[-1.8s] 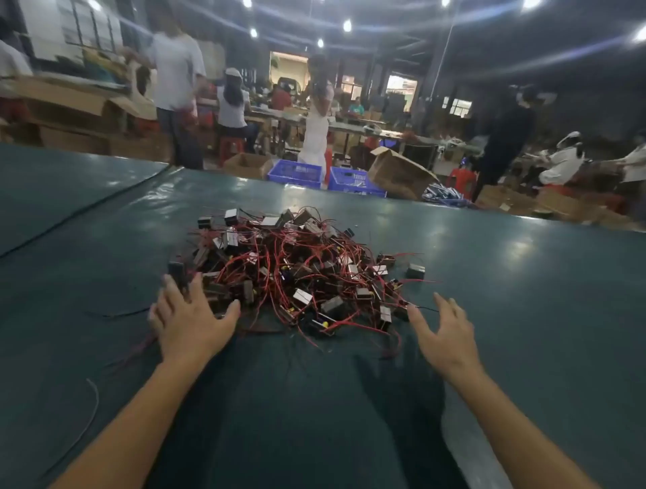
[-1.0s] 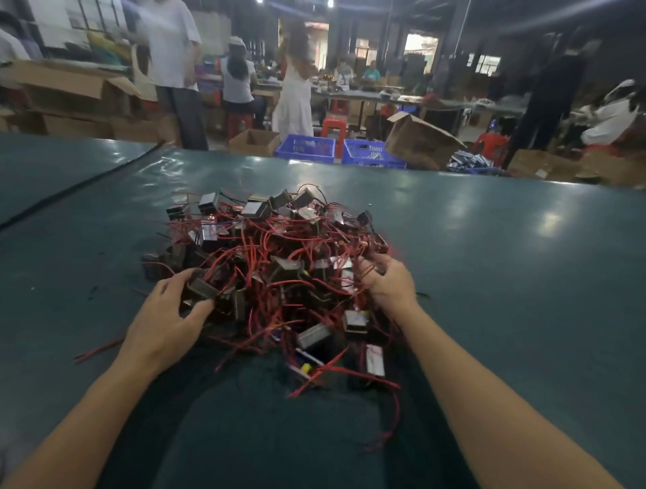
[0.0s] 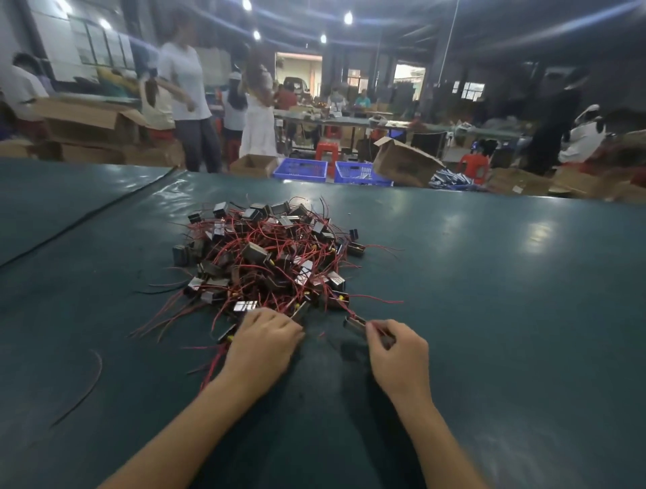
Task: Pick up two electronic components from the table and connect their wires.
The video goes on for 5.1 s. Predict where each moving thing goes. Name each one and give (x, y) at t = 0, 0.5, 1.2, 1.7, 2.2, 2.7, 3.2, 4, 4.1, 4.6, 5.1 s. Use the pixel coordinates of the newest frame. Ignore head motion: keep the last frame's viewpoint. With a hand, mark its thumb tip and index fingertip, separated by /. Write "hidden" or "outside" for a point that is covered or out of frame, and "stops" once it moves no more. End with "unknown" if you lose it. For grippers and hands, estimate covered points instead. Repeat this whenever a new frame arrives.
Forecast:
black component with red and black wires: (356, 324) (324, 331) (279, 366) (287, 371) (278, 358) (286, 365) hidden hidden hidden hidden hidden
black component with red and black wires: hidden hidden (303, 311) (303, 311) (303, 311) (303, 311) (303, 311) (314, 316) (311, 316) (352, 282) (361, 344)
left hand: (300, 340)/(298, 341) (314, 315)/(323, 309) (279, 328)/(280, 308) (301, 339)/(300, 293) (298, 344)/(307, 331) (316, 349)/(321, 343) (272, 323)/(287, 307) (294, 333)/(296, 332) (296, 336)/(298, 335) (289, 330)/(292, 336) (293, 332)/(294, 335)
right hand: (370, 324)/(367, 325) (337, 340)/(335, 333) (270, 420)/(292, 401) (320, 363)/(316, 358) (342, 341)/(341, 337) (323, 346)/(324, 349) (309, 313)/(310, 301) (302, 310)/(325, 289) (300, 317)/(315, 294) (367, 271)/(338, 272) (346, 349)/(356, 327)

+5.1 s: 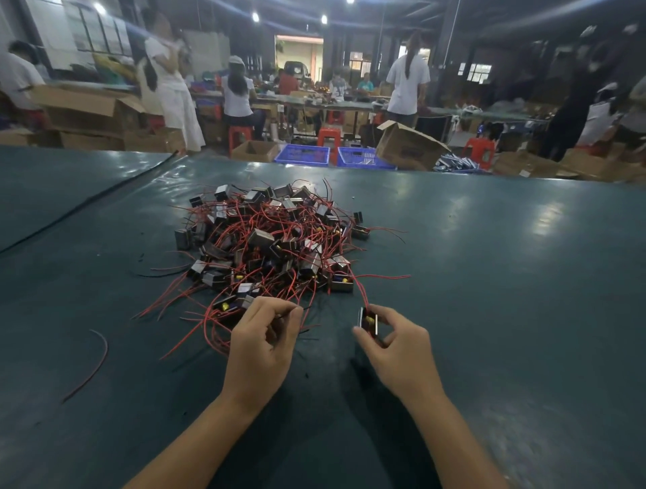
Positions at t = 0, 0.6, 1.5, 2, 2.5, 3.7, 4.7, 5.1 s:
black component with red and black wires: (368, 323) (337, 326) (336, 347) (356, 339) (333, 342) (331, 344) (334, 340) (328, 340)
left hand: (298, 311)/(300, 314) (312, 321)/(315, 318) (314, 314)/(320, 311) (306, 308)/(324, 314) (325, 323)/(337, 316) (332, 328)/(332, 328) (332, 335)/(334, 333) (324, 325)/(329, 326)
right hand: (353, 329)/(363, 308) (355, 333)/(355, 311) (328, 331)/(320, 336) (328, 329)/(330, 329) (332, 321)/(325, 329) (336, 317)/(339, 310) (335, 320)/(341, 307) (331, 322)/(331, 322)

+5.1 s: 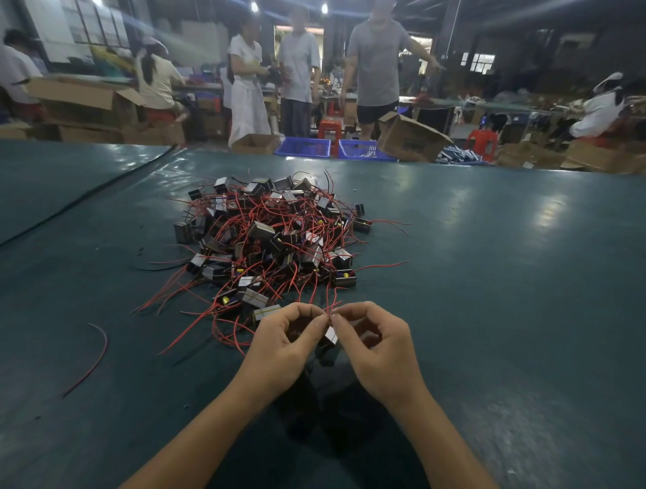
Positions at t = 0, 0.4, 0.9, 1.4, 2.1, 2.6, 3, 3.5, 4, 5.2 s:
left hand: (326, 319)/(331, 320) (324, 319)/(327, 319) (326, 328)/(329, 326) (322, 316)/(326, 318) (324, 327)/(321, 324) (325, 331)/(325, 329) (316, 319)/(318, 317) (320, 326)/(321, 323) (283, 291)/(286, 278) (329, 338)/(332, 331)
right hand: (333, 316)/(333, 316) (328, 320)/(332, 326) (331, 330)/(338, 340) (331, 322)/(338, 317) (326, 332)/(329, 338) (327, 333)/(333, 344) (331, 320)/(330, 323) (326, 320)/(328, 338) (341, 323)/(348, 338) (334, 332)/(341, 344)

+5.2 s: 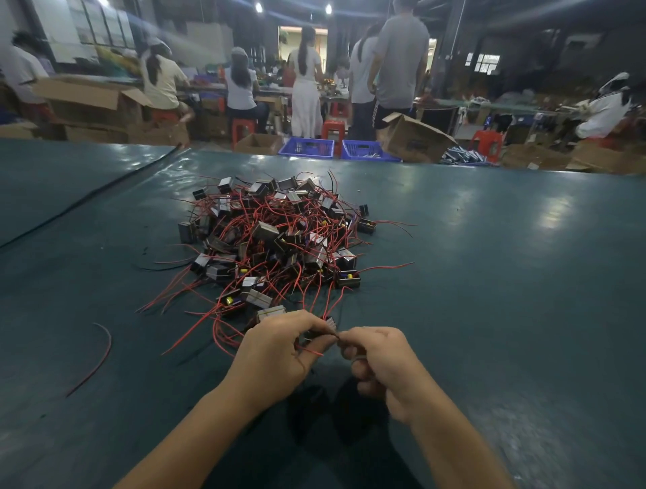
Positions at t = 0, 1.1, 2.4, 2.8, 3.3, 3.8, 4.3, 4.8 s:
black component with red and black wires: hidden (279, 358) (283, 349) (273, 349) (271, 345) hidden hidden hidden
black component with red and black wires: (328, 326) (325, 332) (327, 342) (340, 342) (352, 331) (320, 337) (321, 344) (323, 345)
left hand: (332, 339)/(335, 333) (316, 316)/(309, 311) (301, 317)/(309, 312) (289, 298)/(300, 297) (273, 280)/(292, 285) (320, 315)/(324, 310) (324, 319)/(329, 317) (326, 323)/(333, 324)
right hand: (337, 334)/(344, 346) (355, 328)/(363, 334) (332, 320)/(328, 325) (365, 298)/(350, 317) (379, 293)/(365, 304) (332, 320)/(318, 315) (329, 321)/(325, 319) (329, 321)/(333, 326)

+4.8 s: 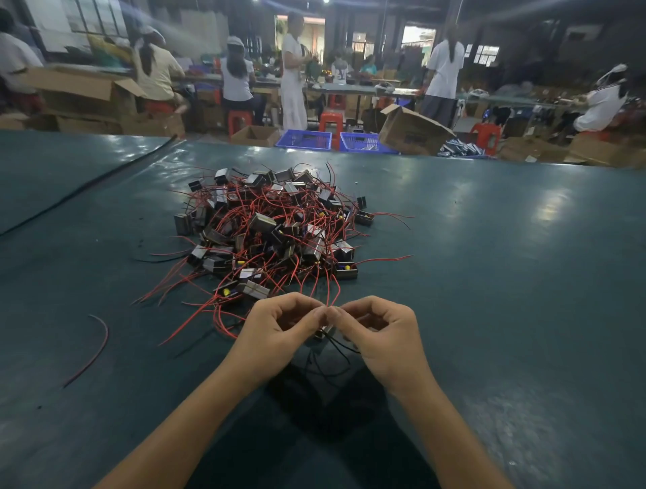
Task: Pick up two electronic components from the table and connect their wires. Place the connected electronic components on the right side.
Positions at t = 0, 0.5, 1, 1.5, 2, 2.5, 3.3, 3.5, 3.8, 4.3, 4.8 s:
black component with red and black wires: (324, 331) (317, 327) (357, 296) (365, 304) stops
black component with red and black wires: (346, 270) (346, 270) (346, 270) (346, 270) (374, 242) (325, 314) (298, 345) (300, 341) (302, 341) (340, 338) (320, 367)
left hand: (325, 313)/(332, 314) (308, 295)/(312, 308) (278, 284)/(287, 305) (284, 291)/(293, 299) (285, 292)/(292, 304) (303, 291)/(309, 315) (319, 305)/(326, 331) (313, 296)/(323, 324) (310, 298)/(327, 315) (295, 289)/(308, 304) (320, 308)/(330, 312)
right hand: (328, 311)/(332, 316) (333, 307)/(341, 299) (401, 279)/(396, 294) (372, 258)/(361, 245) (396, 240)/(392, 238) (344, 324)/(342, 329) (326, 287)/(324, 280) (379, 266)/(370, 258) (332, 293)/(324, 280) (350, 291)/(346, 290) (319, 321)/(328, 312)

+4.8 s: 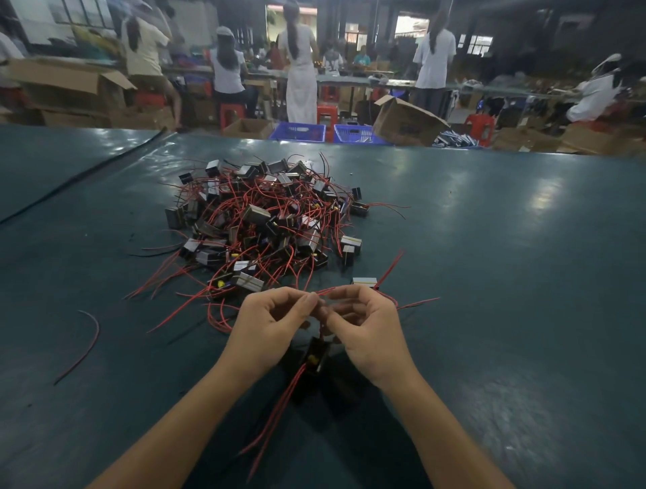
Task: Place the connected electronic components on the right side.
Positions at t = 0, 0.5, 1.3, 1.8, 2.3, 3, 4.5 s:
black component with red and black wires: (316, 355) (316, 357) (313, 355) (311, 350) (302, 342) (312, 333) (309, 346)
left hand: (315, 296)/(325, 300) (315, 318)/(300, 316) (326, 320)/(317, 292) (311, 314)/(312, 286) (292, 303)/(305, 294) (307, 295)/(311, 301) (324, 316)/(324, 306)
right hand: (314, 309)/(323, 300) (320, 306)/(320, 301) (322, 303)/(324, 302) (327, 303)/(324, 296) (325, 309)/(323, 307) (328, 301)/(325, 298) (322, 303)/(323, 301)

